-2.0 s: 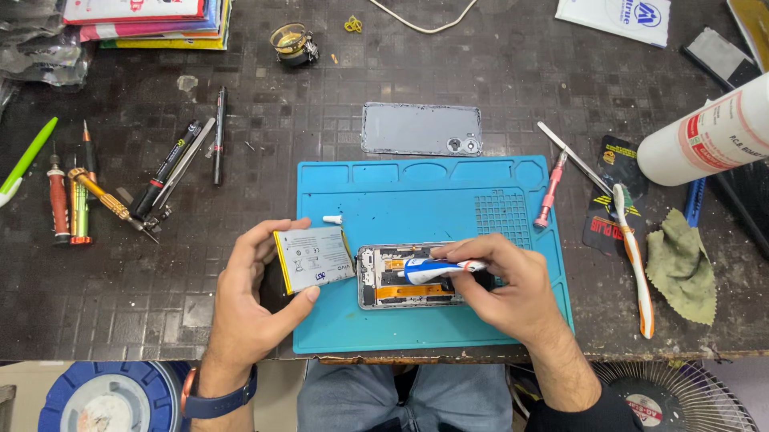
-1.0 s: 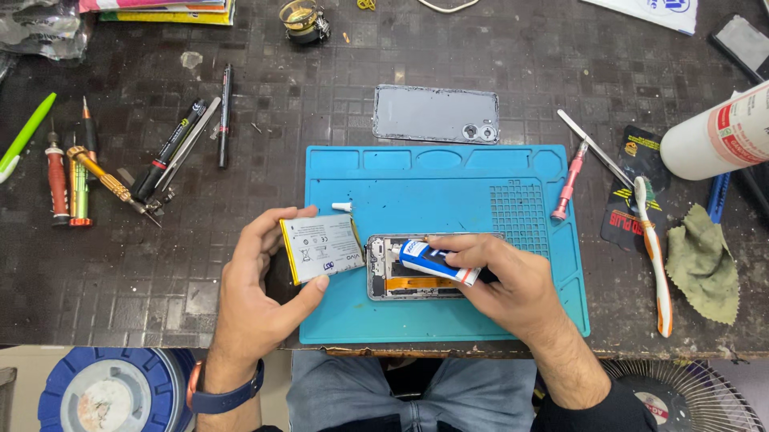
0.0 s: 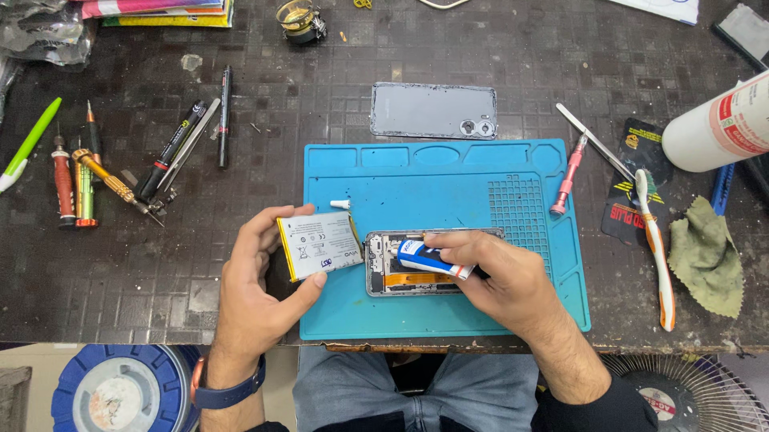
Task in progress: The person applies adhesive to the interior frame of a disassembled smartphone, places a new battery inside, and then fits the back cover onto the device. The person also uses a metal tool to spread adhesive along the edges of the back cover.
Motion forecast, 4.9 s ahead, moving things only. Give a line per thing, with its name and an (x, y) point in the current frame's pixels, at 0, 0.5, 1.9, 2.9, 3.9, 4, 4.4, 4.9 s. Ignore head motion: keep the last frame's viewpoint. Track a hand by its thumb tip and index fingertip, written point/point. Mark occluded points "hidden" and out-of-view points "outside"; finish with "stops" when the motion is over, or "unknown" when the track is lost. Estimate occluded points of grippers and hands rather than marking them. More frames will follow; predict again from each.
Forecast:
white phone battery with yellow edges: (320, 244) (318, 235) (307, 225) (303, 219) (299, 214) (299, 214) stops
blue and white adhesive tube: (434, 259) (433, 249) (443, 223) (464, 209) (474, 204) (475, 199) (458, 204) (451, 201)
left hand: (323, 274)/(291, 208) (321, 265)/(289, 200) (309, 254)/(277, 190) (305, 249)/(273, 183) (300, 241)/(269, 176) (301, 241)/(270, 176) (300, 239)/(268, 174) (298, 236)/(266, 172)
right hand: (449, 268)/(450, 259) (449, 257)/(449, 247) (456, 225)/(462, 215) (482, 205)/(483, 196) (496, 197)/(487, 186) (496, 195)/(487, 183) (479, 198)/(472, 189) (473, 198)/(464, 183)

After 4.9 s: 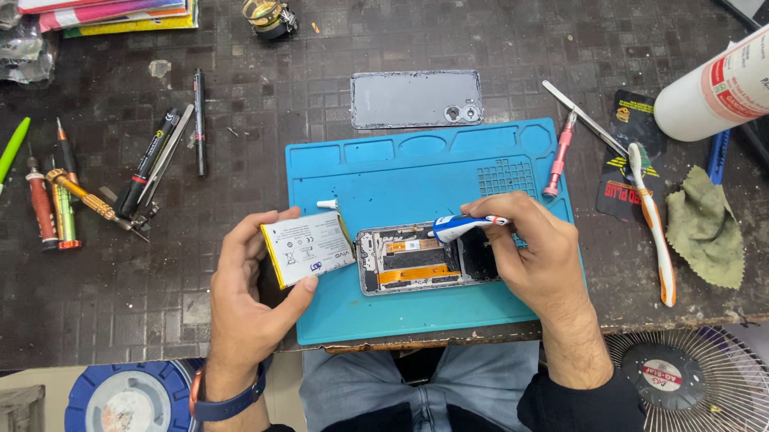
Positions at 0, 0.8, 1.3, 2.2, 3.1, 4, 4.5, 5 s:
white phone battery with yellow edges: (308, 248) (303, 246) (302, 245) (300, 243) (298, 240) stops
blue and white adhesive tube: (466, 224) (445, 243) (440, 243) (463, 231) (451, 237) (433, 243) (422, 246) (421, 244)
left hand: (312, 277)/(272, 215) (310, 275)/(269, 210) (308, 274)/(268, 209) (296, 255)/(269, 212) (294, 253)/(268, 211) stops
right hand: (489, 218)/(478, 207) (465, 238)/(458, 228) (464, 236)/(455, 231) (483, 226)/(474, 217) (471, 229)/(462, 221) (457, 234)/(445, 228) (445, 238)/(437, 228) (440, 239)/(434, 229)

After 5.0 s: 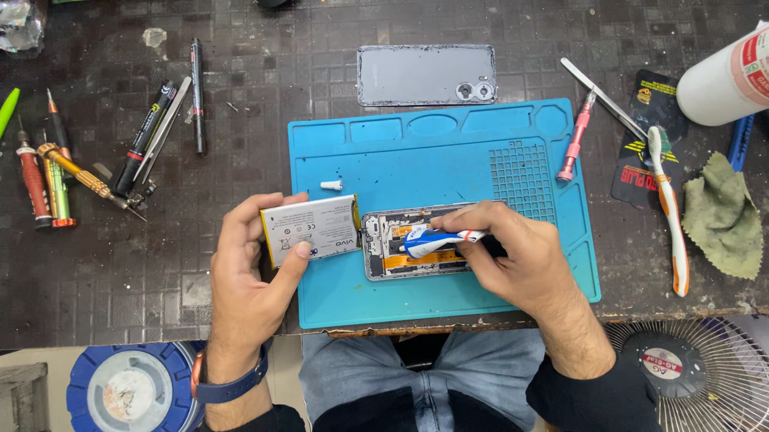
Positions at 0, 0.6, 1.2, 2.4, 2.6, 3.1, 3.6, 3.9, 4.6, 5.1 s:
white phone battery with yellow edges: (310, 230) (310, 229) hidden (309, 228) (307, 232) (330, 248) (343, 244) (344, 243) (351, 242) (382, 250)
blue and white adhesive tube: (440, 240) (434, 241) (447, 249) (499, 232) (543, 217) (564, 206) (540, 185) (549, 171) stops
right hand: (459, 235)/(455, 225) (455, 236)/(449, 224) (469, 239)/(456, 227) (508, 219)/(505, 192) (556, 202)/(552, 174) (584, 189)/(577, 158) (512, 204)/(497, 189) (488, 220)/(471, 211) (478, 229)/(470, 214) (484, 231)/(474, 218)

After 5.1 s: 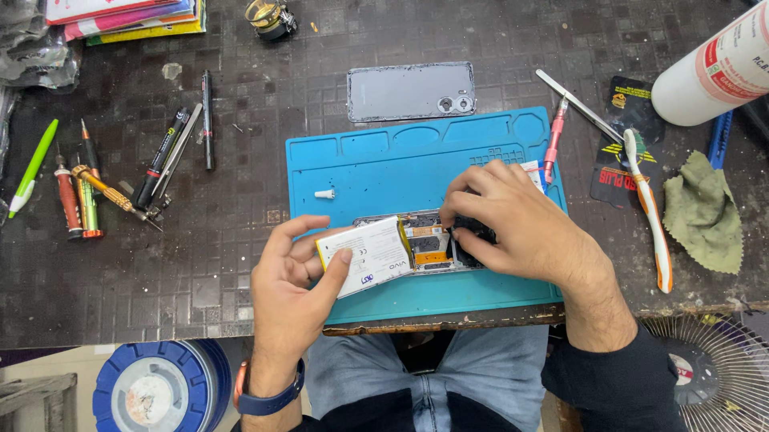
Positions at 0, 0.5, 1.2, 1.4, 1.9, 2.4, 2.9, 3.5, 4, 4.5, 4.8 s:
white phone battery with yellow edges: (364, 256) (396, 257) (406, 248) (404, 246) (405, 240) (406, 240) (404, 239) (397, 233) (404, 232) stops
left hand: (345, 254)/(325, 220) (380, 246)/(367, 217) (393, 243)/(385, 222) (395, 241)/(385, 218) (402, 273)/(387, 206) (403, 275)/(389, 211) (401, 272)/(393, 210) (395, 266)/(392, 202) (402, 264)/(402, 201) (403, 270)/(391, 202) (406, 274)/(390, 210)
right hand: (460, 237)/(449, 225) (460, 237)/(453, 229) (460, 234)/(455, 228) (461, 234)/(455, 225) (462, 231)/(456, 223) (462, 229)/(456, 221) (460, 228)/(456, 221) (460, 224)/(453, 218) stops

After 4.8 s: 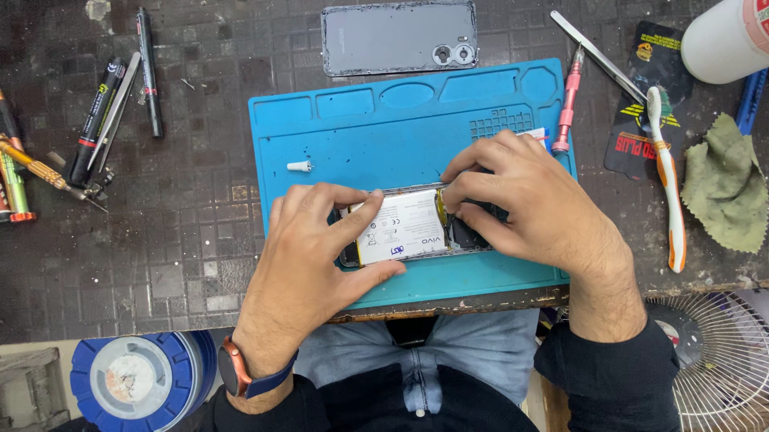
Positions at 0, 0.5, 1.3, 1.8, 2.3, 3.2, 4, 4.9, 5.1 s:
left hand: (399, 275)/(380, 200) (383, 202)/(390, 185) (360, 234)/(364, 195) (365, 228)/(366, 197) (364, 230)/(363, 201) (369, 268)/(359, 210) (362, 269)/(361, 223) (394, 273)/(385, 221) (424, 269)/(449, 226)
right hand: (459, 211)/(454, 206) (458, 212)/(456, 207) (461, 211)/(459, 206) (458, 208)/(455, 205) (454, 209)/(450, 204) (453, 208)/(450, 204) (455, 213)/(451, 206) (494, 200)/(501, 180) (505, 226)/(516, 209)

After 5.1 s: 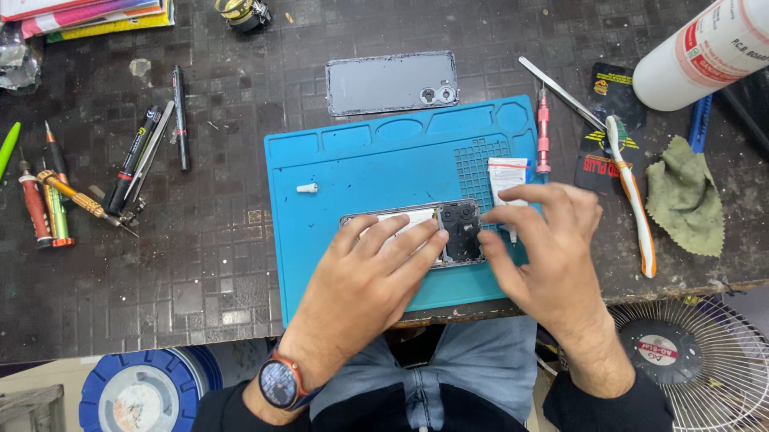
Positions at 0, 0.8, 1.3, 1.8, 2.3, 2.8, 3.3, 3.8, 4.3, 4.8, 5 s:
left hand: (415, 275)/(434, 235) (422, 249)/(442, 236) (446, 239)/(449, 227) (444, 243)/(456, 231) (442, 241)/(454, 231) (438, 240)/(455, 231) (436, 240)/(450, 231) (432, 239)/(451, 230) (419, 267)/(443, 242) (405, 265)/(445, 238) (352, 206)/(380, 187)
right hand: (485, 236)/(492, 220) (491, 248)/(494, 239) (493, 243)/(499, 234) (489, 243)/(493, 235) (492, 243)/(496, 234) (502, 237)/(509, 228) (503, 233)/(513, 226) (509, 231)/(517, 224) (517, 233)/(525, 225) (517, 228)/(527, 221) (506, 228)/(523, 200)

